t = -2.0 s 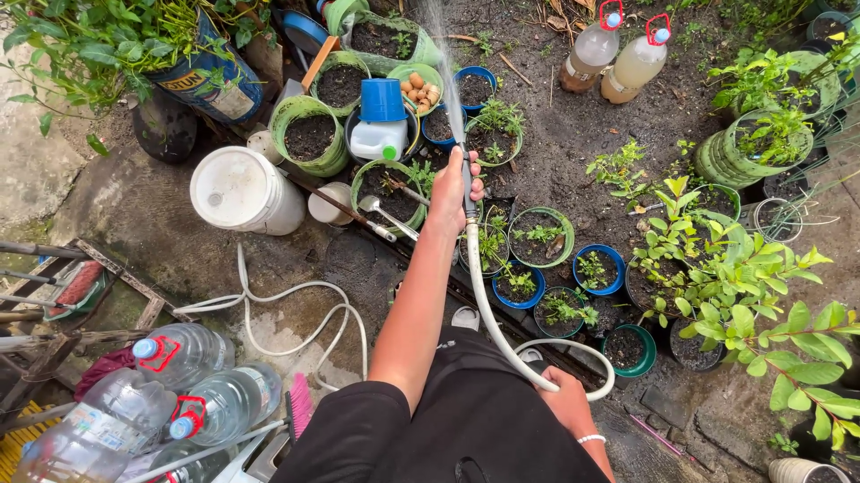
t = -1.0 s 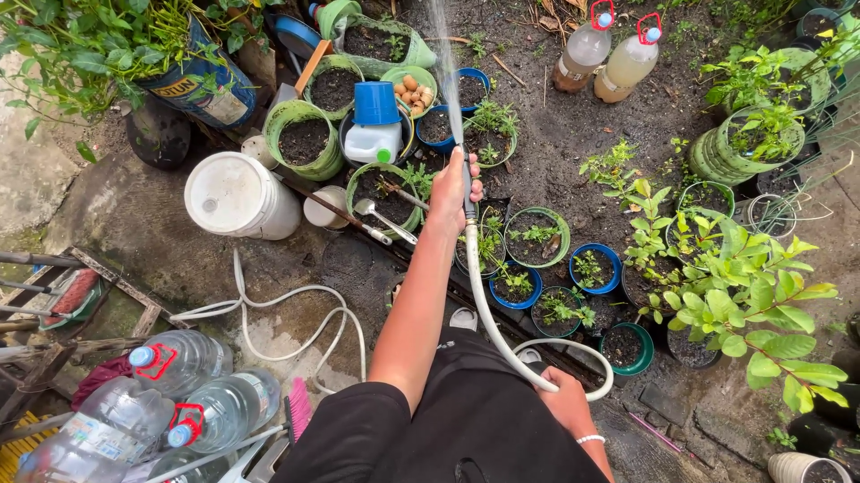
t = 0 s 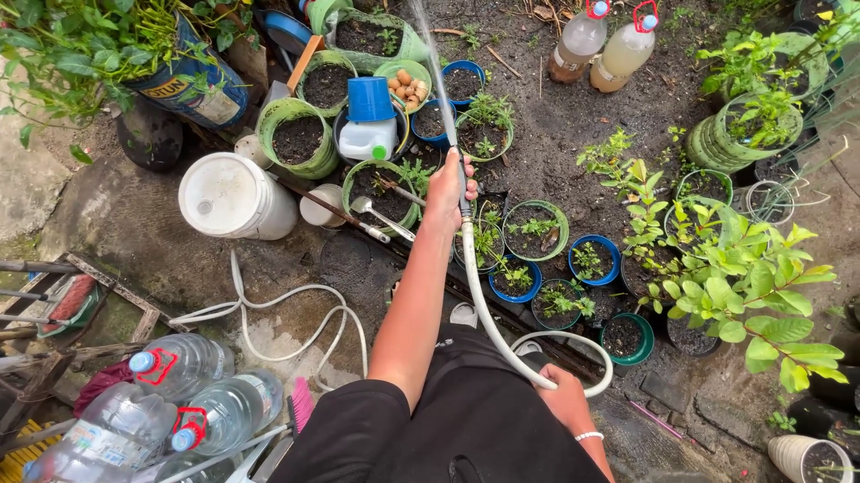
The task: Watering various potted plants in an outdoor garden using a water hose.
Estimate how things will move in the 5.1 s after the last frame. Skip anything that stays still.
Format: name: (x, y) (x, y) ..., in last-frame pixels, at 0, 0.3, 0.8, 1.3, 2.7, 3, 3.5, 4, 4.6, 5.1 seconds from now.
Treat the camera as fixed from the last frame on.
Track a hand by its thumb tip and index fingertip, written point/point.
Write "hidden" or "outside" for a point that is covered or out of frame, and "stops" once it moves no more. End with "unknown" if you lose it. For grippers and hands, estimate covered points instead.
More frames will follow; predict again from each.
white garden hose with spray nozzle: (472, 275) (499, 288) (553, 304) (602, 327) (634, 345) (595, 327) (531, 312) (520, 298) (523, 293) (527, 295)
left hand: (455, 148)/(470, 160) (530, 165)/(542, 178) (627, 199)/(637, 215) (689, 222)/(699, 239) (730, 248)/(739, 267) (682, 229)/(690, 248) (605, 230)/(607, 252) (591, 221)/(595, 241) (595, 213)/(598, 232) (598, 215)/(602, 235)
right hand: (536, 381)/(548, 391) (546, 401)/(555, 409) (558, 418)/(574, 437) (598, 453)/(609, 462) (621, 466)/(635, 477) (590, 457)/(600, 464) (539, 427)/(547, 442) (514, 414)/(522, 427) stops

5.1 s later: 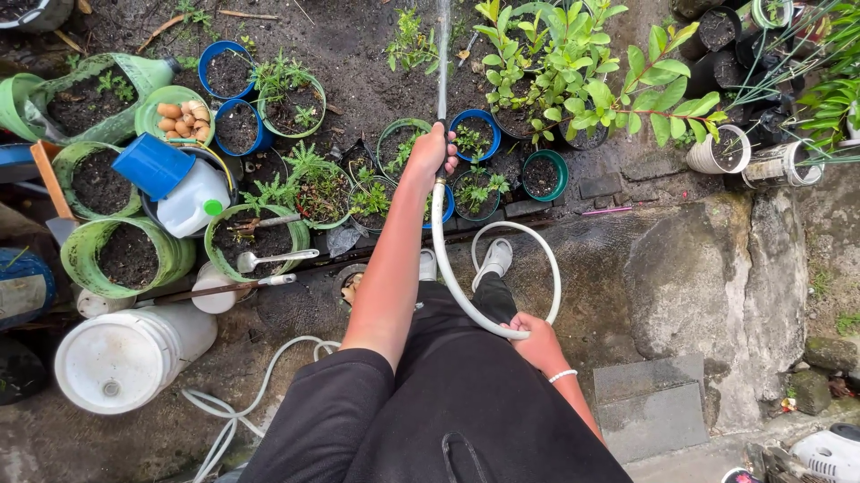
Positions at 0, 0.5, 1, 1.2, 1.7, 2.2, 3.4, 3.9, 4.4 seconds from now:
left hand: (436, 125)/(454, 138) (432, 110)/(449, 123) (437, 112)/(454, 124) (445, 99)/(461, 113) (439, 107)/(456, 118) (427, 109)/(446, 120) (440, 111)/(457, 122) (379, 119)/(398, 123) (404, 114)/(421, 118)

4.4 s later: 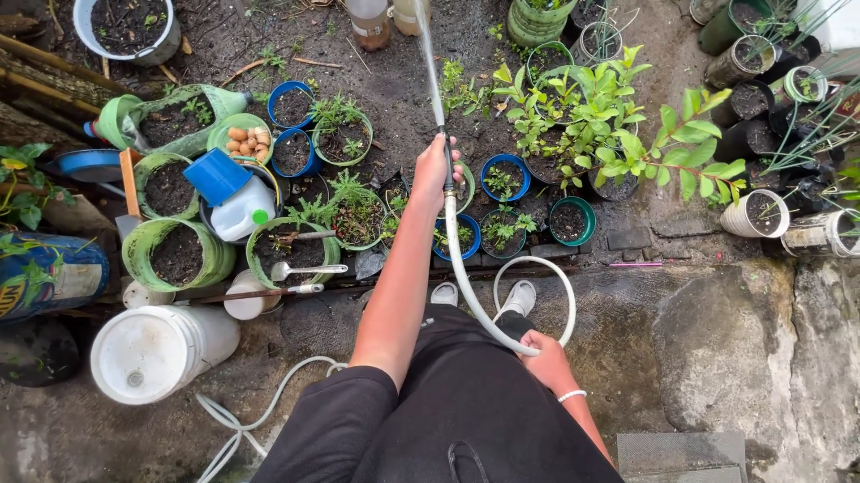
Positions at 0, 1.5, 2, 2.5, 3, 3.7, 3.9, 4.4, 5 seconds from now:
white garden hose with spray nozzle: (456, 251) (453, 258) (452, 262) (457, 265) (470, 255) (486, 249) (505, 246) (582, 231) (612, 226)
left hand: (441, 135)/(455, 141) (418, 146)/(432, 151) (420, 160)/(433, 167) (438, 164)/(449, 174) (458, 133)/(472, 147) (477, 141)/(487, 152) (496, 138)/(505, 149) (569, 129)/(579, 133) (600, 114)/(605, 128)
right hand: (521, 356)/(523, 353) (524, 358)/(525, 355) (521, 361)/(523, 359) (524, 365)/(525, 363) (530, 362)/(533, 359) (548, 359)/(547, 356) (564, 356)/(562, 352) (631, 329)/(649, 333) (654, 323)/(674, 329)

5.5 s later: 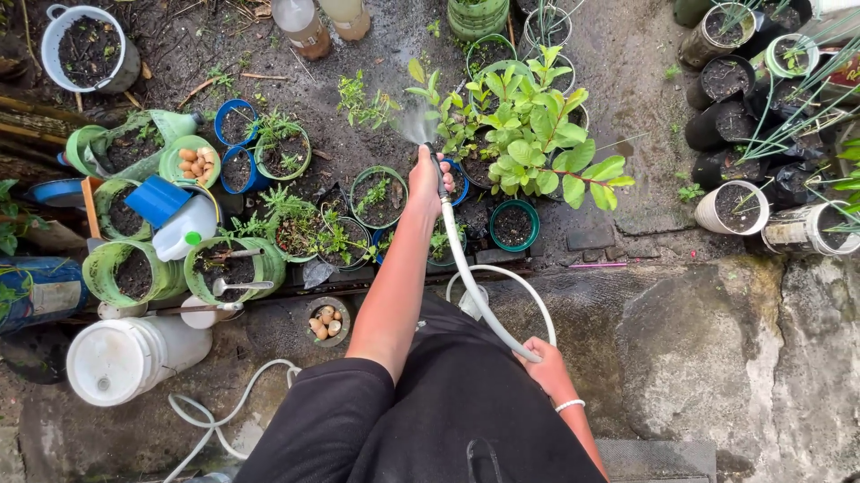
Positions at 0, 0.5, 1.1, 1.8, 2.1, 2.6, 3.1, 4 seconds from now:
white garden hose with spray nozzle: (461, 263) (464, 259) (470, 263) (469, 256) (429, 259) (368, 274) (321, 287) (292, 297)
left hand: (424, 146)/(442, 156) (430, 140)/(440, 155) (438, 151)/(446, 162) (463, 125)/(477, 130) (409, 136)/(424, 135) (349, 153)/(370, 152) (278, 168)/(301, 163) (249, 183)/(273, 181)
right hand: (517, 352)/(532, 361) (521, 347)/(537, 356) (530, 353)/(540, 361) (506, 344)/(523, 357) (487, 348)/(499, 357) (442, 372)/(440, 372) (399, 379)/(399, 382) (372, 387)/(372, 390)

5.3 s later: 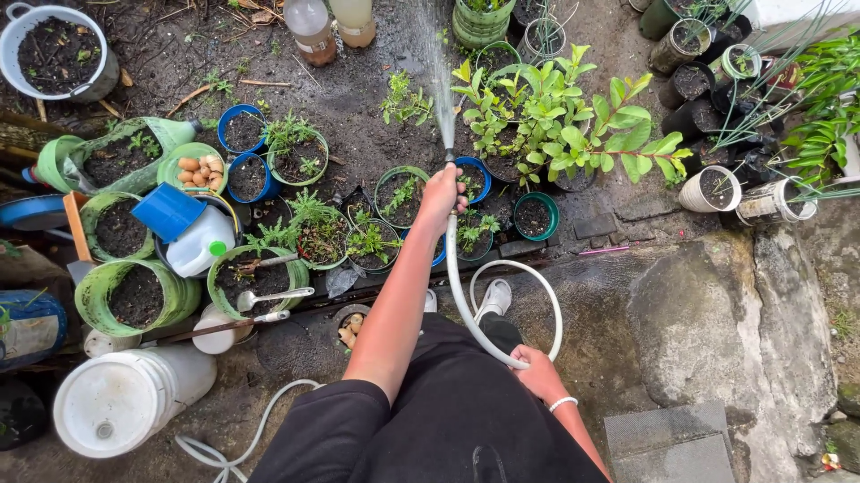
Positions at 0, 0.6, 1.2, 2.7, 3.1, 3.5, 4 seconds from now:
white garden hose with spray nozzle: (453, 271) (492, 274) (496, 284) (487, 283) (486, 281) (486, 281) (466, 291)
left hand: (451, 166)/(461, 174) (507, 172)/(505, 171) (507, 181)/(505, 178) (492, 179)/(490, 176) (491, 178)/(488, 174) (491, 179)/(488, 174) (468, 207)/(476, 214)
right hand: (514, 370)/(514, 367) (504, 347)/(511, 359) (504, 351)/(513, 364) (497, 349)/(505, 362) (496, 348)/(505, 362) (495, 348)/(505, 362) (493, 363)/(504, 372)

